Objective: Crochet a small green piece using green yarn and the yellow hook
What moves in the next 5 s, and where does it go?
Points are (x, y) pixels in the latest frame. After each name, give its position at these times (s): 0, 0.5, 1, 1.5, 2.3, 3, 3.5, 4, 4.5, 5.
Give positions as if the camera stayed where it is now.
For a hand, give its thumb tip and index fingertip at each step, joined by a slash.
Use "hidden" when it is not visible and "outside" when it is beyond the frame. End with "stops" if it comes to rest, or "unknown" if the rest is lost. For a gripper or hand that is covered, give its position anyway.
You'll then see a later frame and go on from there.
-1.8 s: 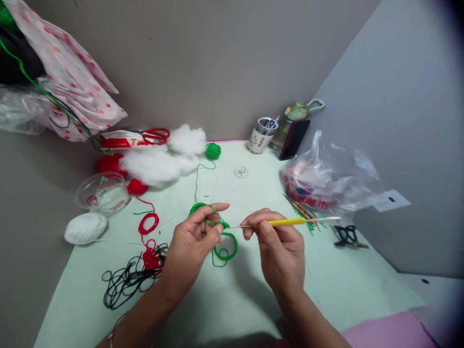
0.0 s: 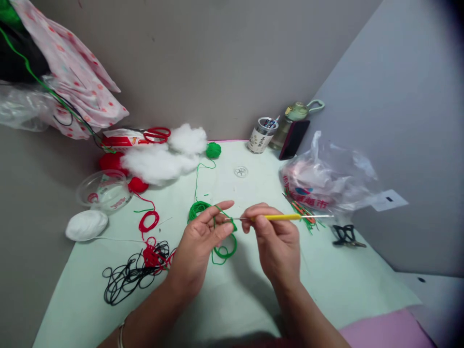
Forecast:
yellow crochet hook: (283, 217) (277, 213) (279, 210) (293, 230) (285, 224) (279, 221) (287, 239) (288, 223) (289, 211) (255, 277)
small green crochet piece: (233, 226) (234, 224) (233, 225) (230, 228) (232, 228) (234, 227) (231, 226) (239, 229) (239, 231) (225, 231)
left hand: (235, 220)/(232, 204) (234, 221)/(233, 204) (235, 225)/(231, 205) (231, 227)/(232, 210) (235, 224)/(232, 203) (236, 222)/(235, 207) (233, 224)/(231, 209) (240, 225)/(237, 206) stops
right hand: (256, 215)/(246, 217) (252, 213)/(244, 215) (258, 210)/(250, 217) (260, 225)/(248, 229) (258, 222)/(247, 225) (253, 217)/(244, 218) (255, 231)/(241, 231) (260, 219)/(247, 221) (269, 213)/(257, 221) (240, 242)/(228, 236)

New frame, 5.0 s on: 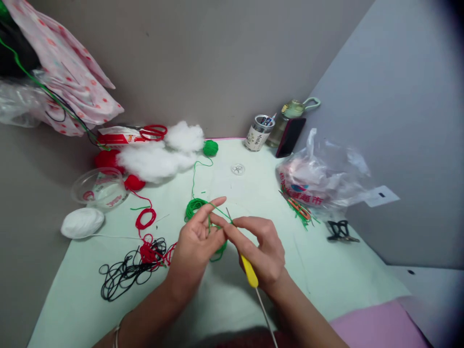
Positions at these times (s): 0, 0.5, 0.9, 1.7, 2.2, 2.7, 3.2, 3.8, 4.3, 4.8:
yellow crochet hook: (248, 269) (258, 250) (267, 218) (249, 267) (248, 258) (275, 213) (257, 261) (245, 258) (270, 218) (269, 205)
small green crochet piece: (220, 226) (224, 222) (232, 225) (220, 224) (223, 221) (232, 222) (224, 224) (219, 223) (231, 222) (226, 231)
left hand: (234, 223)/(227, 200) (232, 219)/(228, 199) (232, 221)/(231, 205) (231, 220)/(228, 200) (230, 217)/(228, 200) (232, 220)/(232, 205) (232, 222)/(227, 202) (231, 217)/(230, 202) (232, 219)/(231, 202) (229, 225)/(235, 207)
right hand: (235, 236)/(222, 230) (236, 226)/(224, 222) (247, 215)/(238, 217) (237, 232)/(224, 226) (233, 230)/(222, 221) (250, 212)/(241, 214) (238, 233)/(224, 227) (235, 228)/(223, 222) (244, 215)/(234, 217) (256, 206)/(247, 214)

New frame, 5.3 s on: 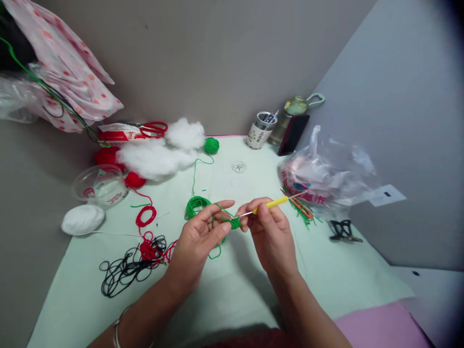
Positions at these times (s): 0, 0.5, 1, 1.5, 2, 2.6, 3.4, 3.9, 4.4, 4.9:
yellow crochet hook: (273, 204) (248, 266) (267, 235) (276, 217) (272, 205) (274, 207) (264, 219) (273, 205) (255, 263) (271, 224)
small green crochet piece: (234, 223) (220, 222) (227, 219) (227, 219) (230, 225) (232, 226) (229, 223) (230, 221) (225, 222) (231, 221)
left hand: (232, 220)/(233, 204) (233, 219)/(229, 199) (232, 216)/(229, 199) (233, 217)/(230, 202) (235, 222)/(233, 207) (235, 221)/(238, 203) (235, 221)/(229, 197) (231, 219)/(230, 202) (232, 221)/(225, 198) (233, 219)/(229, 200)
right hand: (260, 202)/(249, 211) (235, 233)/(224, 227) (235, 224)/(226, 217) (250, 213)/(240, 214) (259, 205)/(249, 215) (256, 207)/(246, 211) (239, 218)/(231, 218) (256, 206)/(246, 210) (236, 231)/(222, 225) (239, 220)/(229, 217)

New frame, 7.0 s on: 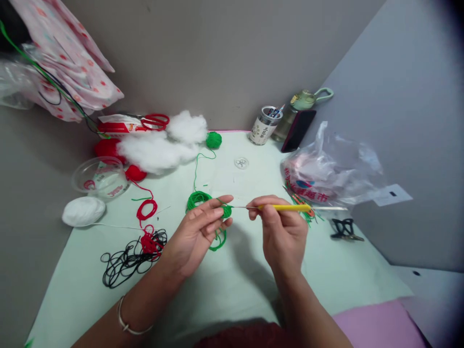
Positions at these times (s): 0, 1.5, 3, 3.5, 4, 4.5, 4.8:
yellow crochet hook: (289, 207) (275, 231) (268, 231) (271, 212) (284, 211) (286, 210) (270, 228)
right hand: (258, 207)/(247, 207) (249, 216)/(238, 212) (240, 217)/(228, 214) (250, 208)/(239, 209) (260, 211)/(245, 212) (259, 210)/(246, 209) (240, 217)/(230, 213)

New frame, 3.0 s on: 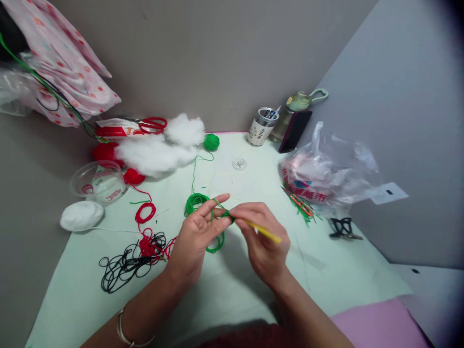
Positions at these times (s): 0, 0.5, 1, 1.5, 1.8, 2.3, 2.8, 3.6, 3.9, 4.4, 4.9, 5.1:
yellow crochet hook: (265, 232) (267, 213) (280, 212) (282, 211) (266, 229) (266, 210) (246, 200) (245, 202) (262, 202) (275, 210) (279, 214) (269, 220)
right hand: (237, 218)/(225, 216) (247, 209)/(236, 210) (256, 212)/(242, 213) (256, 211)/(243, 211) (238, 218)/(227, 214) (248, 206)/(238, 207) (242, 197)/(236, 202) (240, 197)/(234, 202) (250, 200)/(242, 205) (256, 208)/(243, 210) (253, 211)/(241, 211) (239, 216)/(228, 213)

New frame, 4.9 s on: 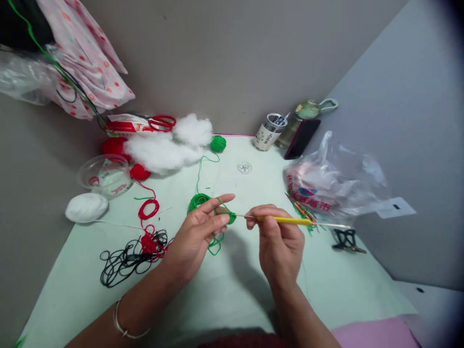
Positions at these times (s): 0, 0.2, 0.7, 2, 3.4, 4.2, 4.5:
yellow crochet hook: (288, 220) (277, 226) (273, 221) (276, 233) (274, 212) (275, 216) (282, 207)
left hand: (234, 214)/(236, 197) (238, 218)/(236, 198) (236, 216)/(236, 199) (234, 212)/(237, 203) (239, 217)/(238, 202) stops
right hand: (260, 215)/(249, 215) (246, 220)/(236, 216) (252, 213)/(242, 212) (251, 219)/(241, 213) (252, 208)/(240, 210) (250, 210)/(241, 213) (265, 205)/(251, 212)

